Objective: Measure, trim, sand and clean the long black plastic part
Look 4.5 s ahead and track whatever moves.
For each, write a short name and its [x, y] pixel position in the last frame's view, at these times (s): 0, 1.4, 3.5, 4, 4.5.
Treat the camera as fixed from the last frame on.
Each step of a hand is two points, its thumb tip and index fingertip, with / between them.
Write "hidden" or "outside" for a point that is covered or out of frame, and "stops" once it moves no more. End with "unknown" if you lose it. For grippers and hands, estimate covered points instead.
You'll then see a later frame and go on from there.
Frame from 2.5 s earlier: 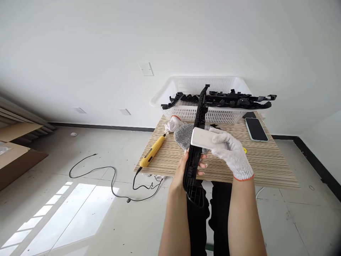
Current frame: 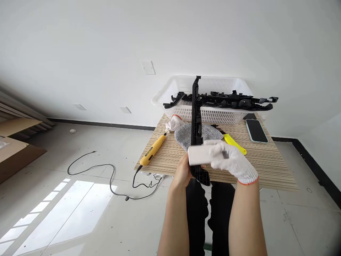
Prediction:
long black plastic part: [197, 132] [195, 131] [202, 131] stops
white and green sanding block: [202, 154] [229, 151] [223, 151] [218, 150] [221, 148]
left hand: [192, 148]/[199, 152] [188, 145]/[204, 152] [197, 151]/[204, 158] stops
right hand: [210, 157]/[212, 148] [242, 154]/[230, 152] [222, 156]/[223, 149] [220, 156]/[219, 150] [222, 157]/[223, 147]

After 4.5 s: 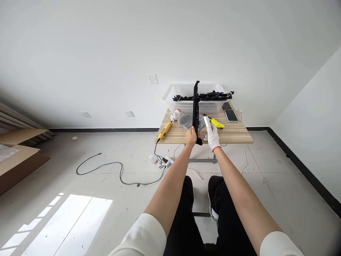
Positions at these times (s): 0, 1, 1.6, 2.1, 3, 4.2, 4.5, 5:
long black plastic part: [196, 113] [187, 111] [189, 110] [191, 111] [193, 110] stops
white and green sanding block: [207, 123] [208, 131] [207, 134] [208, 130] [208, 130] [208, 135] [208, 134] [208, 132]
left hand: [193, 126]/[197, 130] [197, 130]/[196, 126] [197, 127]/[196, 129] [199, 127]/[198, 130] [199, 126]/[199, 129] [198, 128]/[198, 129] [199, 128]/[199, 129] [200, 130]/[199, 130]
right hand: [208, 126]/[209, 124] [209, 130]/[211, 128] [211, 126]/[213, 128] stops

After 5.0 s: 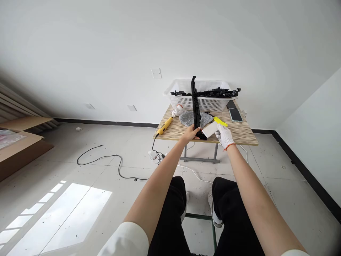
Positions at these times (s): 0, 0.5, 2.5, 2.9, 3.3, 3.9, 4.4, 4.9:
long black plastic part: [196, 108] [195, 107] [198, 107] [200, 109] [199, 108] [199, 107] [199, 108] [195, 116]

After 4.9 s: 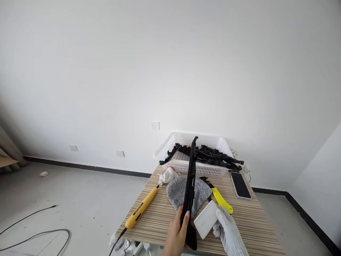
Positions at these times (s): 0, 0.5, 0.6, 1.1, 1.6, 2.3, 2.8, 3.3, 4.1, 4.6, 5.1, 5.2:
long black plastic part: [190, 191] [193, 179] [193, 179] [192, 176] [190, 177] [190, 177] [189, 179] [189, 178] [189, 177] stops
white and green sanding block: [207, 219] [211, 202] [211, 200] [213, 183] [203, 178] [193, 187] [202, 174] [200, 184] [204, 191] [210, 197] [205, 179] [204, 176]
left hand: [188, 209]/[191, 206] [190, 210]/[191, 207] [190, 209]/[191, 208] [191, 208]/[190, 209] [192, 215]/[192, 209] [192, 214]/[192, 212] [189, 209]/[194, 210] [187, 208]/[194, 210] [185, 210]/[195, 213] [185, 205]/[196, 209] [189, 207]/[192, 214] [189, 210]/[189, 217]
right hand: [217, 206]/[214, 205] [220, 201]/[218, 198] [220, 200]/[218, 198] [215, 189]/[216, 190] [209, 184]/[212, 183] [207, 180]/[210, 180] [208, 177]/[209, 179] [209, 180]/[210, 182] [211, 196]/[211, 189] [216, 203]/[214, 196] unknown

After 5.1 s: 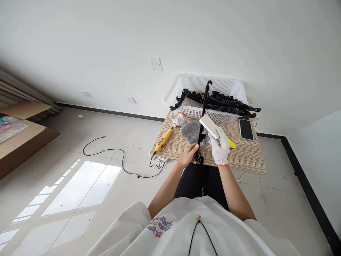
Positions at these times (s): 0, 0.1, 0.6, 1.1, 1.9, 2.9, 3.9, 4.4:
long black plastic part: [202, 124] [201, 124] [200, 125] [201, 130] [205, 128] [195, 129] [196, 132] [196, 130]
white and green sanding block: [215, 126] [214, 123] [208, 130] [204, 119] [230, 90] [210, 124] [205, 125] [204, 119]
left hand: [199, 145]/[201, 148] [199, 146]/[199, 150] [196, 144]/[204, 149] [195, 144]/[202, 149] [203, 154]/[200, 159] [200, 151]/[198, 157] stops

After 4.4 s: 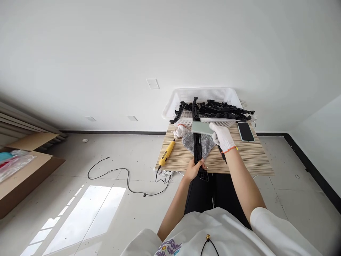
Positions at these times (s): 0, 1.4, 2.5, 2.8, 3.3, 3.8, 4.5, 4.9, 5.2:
white and green sanding block: [202, 128] [199, 135] [199, 142] [202, 128] [197, 130] [196, 130] [196, 136] [204, 123] [201, 118]
right hand: [208, 125]/[213, 132] [208, 136]/[209, 134] [209, 133]/[213, 138] [205, 131]/[209, 135] [205, 133]/[206, 130] [203, 136]/[202, 130] [203, 129]/[211, 137] [210, 128]/[210, 129] [207, 123]/[208, 119]

